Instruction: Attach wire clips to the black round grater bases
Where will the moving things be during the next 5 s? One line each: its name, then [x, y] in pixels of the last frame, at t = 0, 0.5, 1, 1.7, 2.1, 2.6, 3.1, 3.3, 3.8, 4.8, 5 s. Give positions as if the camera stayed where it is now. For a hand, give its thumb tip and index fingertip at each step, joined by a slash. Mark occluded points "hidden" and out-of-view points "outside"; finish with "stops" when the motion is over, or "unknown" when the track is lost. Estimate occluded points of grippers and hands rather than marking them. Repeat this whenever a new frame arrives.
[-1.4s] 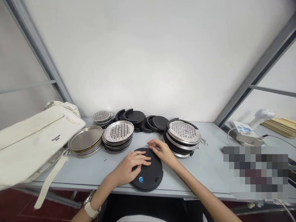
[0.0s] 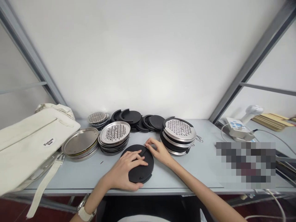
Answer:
metal wire clip: [146, 145] [145, 145] [145, 145] [146, 145] [146, 146] [146, 146] [148, 147] [148, 148] [149, 148] [150, 150] [151, 151]
right hand: [147, 143]/[147, 146] [145, 145]/[145, 147] [146, 145]/[146, 148] [146, 145]/[149, 150] [146, 145]/[149, 151] [146, 145]/[151, 151] [148, 147]/[152, 153] [149, 148]/[154, 154] [151, 149]/[156, 153] [151, 151]/[158, 155] [152, 154]/[160, 157]

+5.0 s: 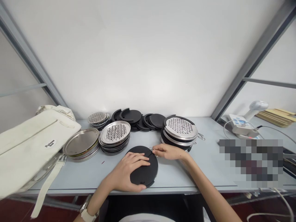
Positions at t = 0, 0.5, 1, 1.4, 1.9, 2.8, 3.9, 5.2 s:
metal wire clip: [152, 150] [153, 152] [154, 152] [155, 153] [156, 154] [155, 152] [161, 150] [156, 152]
left hand: [141, 186]/[151, 165] [139, 189]/[150, 168] [136, 183]/[149, 167] [143, 187]/[150, 166] [144, 186]/[150, 166] [142, 182]/[149, 164] stops
right hand: [153, 153]/[161, 156] [153, 157]/[162, 159] [153, 157]/[162, 161] [154, 156]/[164, 159] [154, 158]/[166, 161] [156, 154]/[162, 162] [159, 152]/[162, 153] [158, 153]/[159, 156]

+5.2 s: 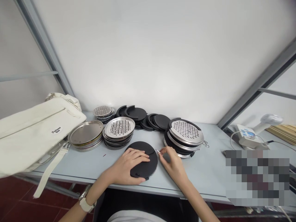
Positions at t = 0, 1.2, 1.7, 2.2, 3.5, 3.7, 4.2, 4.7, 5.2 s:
right hand: [161, 153]/[162, 156] [162, 152]/[160, 154] [160, 154]/[156, 153] [160, 154]/[156, 154] [160, 154]/[154, 145] [159, 152]/[153, 144] [159, 151]/[153, 146] [159, 152]/[155, 148] [159, 153]/[156, 153]

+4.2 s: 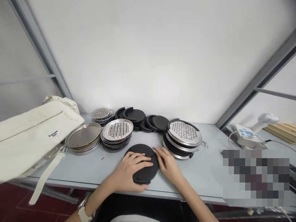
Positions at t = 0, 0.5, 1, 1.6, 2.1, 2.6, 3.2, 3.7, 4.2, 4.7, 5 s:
metal wire clip: [154, 150] [156, 151] [157, 152] [158, 152] [157, 154] [158, 155] [157, 155] [160, 152] stops
right hand: [157, 153]/[151, 148] [158, 154]/[153, 150] [158, 155]/[155, 155] [159, 153]/[158, 156] [159, 155]/[156, 157] [159, 158]/[158, 158] [157, 157]/[159, 163] [160, 154]/[160, 152] [160, 154]/[159, 150] [160, 153]/[158, 156] [160, 154]/[159, 157]

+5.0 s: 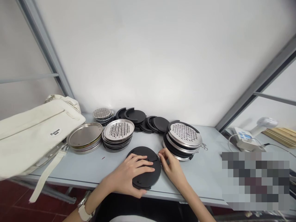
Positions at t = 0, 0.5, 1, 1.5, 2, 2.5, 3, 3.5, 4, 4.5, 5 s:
right hand: [161, 154]/[160, 158] [158, 154]/[157, 158] [159, 156]/[157, 157] [159, 157]/[158, 159] [158, 158]/[159, 158] [159, 159]/[159, 158] [159, 158]/[159, 158] [159, 159]/[160, 160] [162, 154]/[161, 150] [161, 154]/[158, 154] [162, 153]/[160, 155]

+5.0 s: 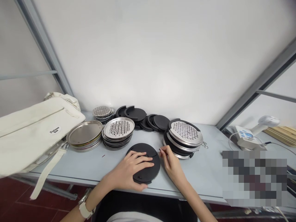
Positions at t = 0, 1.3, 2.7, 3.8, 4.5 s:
right hand: [163, 152]/[161, 153] [158, 154]/[161, 158] [159, 154]/[160, 159] stops

